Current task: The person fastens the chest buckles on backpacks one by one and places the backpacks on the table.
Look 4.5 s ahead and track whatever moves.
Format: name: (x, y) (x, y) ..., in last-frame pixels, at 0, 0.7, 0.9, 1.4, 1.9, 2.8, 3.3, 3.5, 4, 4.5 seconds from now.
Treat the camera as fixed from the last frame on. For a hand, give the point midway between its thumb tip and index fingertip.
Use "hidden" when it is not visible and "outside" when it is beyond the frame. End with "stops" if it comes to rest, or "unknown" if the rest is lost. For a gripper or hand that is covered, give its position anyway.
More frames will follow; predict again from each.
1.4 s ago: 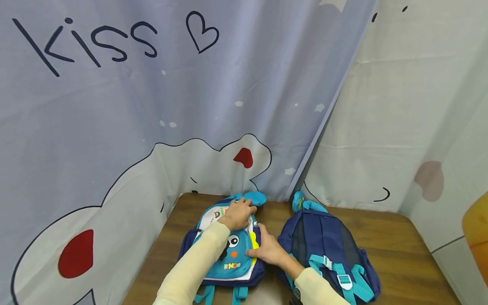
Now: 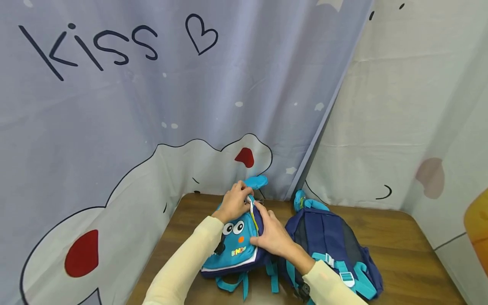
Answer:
navy and teal cartoon backpack: (239, 235) (242, 231) (243, 229) (245, 225) (246, 222) (248, 217) (242, 215) (238, 215) (229, 218) (223, 222)
left hand: (249, 199) (249, 192) (248, 190) (246, 185) (239, 183) (232, 174) (232, 177) (228, 180) (219, 182) (211, 188)
right hand: (250, 218) (247, 214) (247, 212) (245, 208) (242, 208) (235, 210) (225, 217) (220, 220) (218, 229) (216, 236)

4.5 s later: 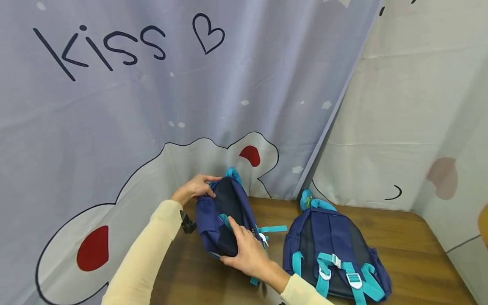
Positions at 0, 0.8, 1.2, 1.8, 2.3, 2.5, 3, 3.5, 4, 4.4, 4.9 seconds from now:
navy and teal cartoon backpack: (229, 220) (239, 234) stops
left hand: (217, 187) (211, 205) (217, 212) (220, 216) (224, 212) (228, 210) (246, 221) (257, 240) (253, 243) (251, 241) (248, 236)
right hand: (222, 234) (222, 254) (227, 254) (250, 241) (262, 241) stops

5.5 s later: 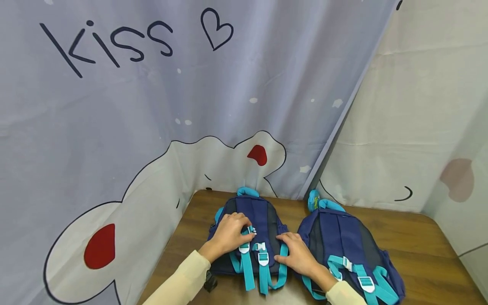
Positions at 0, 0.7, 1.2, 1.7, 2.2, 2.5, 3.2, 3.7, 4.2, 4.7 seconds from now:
left hand: (251, 229) (245, 229) (242, 230) (241, 231) (241, 232) (241, 232) (238, 233) stops
right hand: (271, 245) (269, 243) (264, 240) (256, 245) (255, 248) (255, 247) (250, 244) (248, 247) (248, 239) (247, 233)

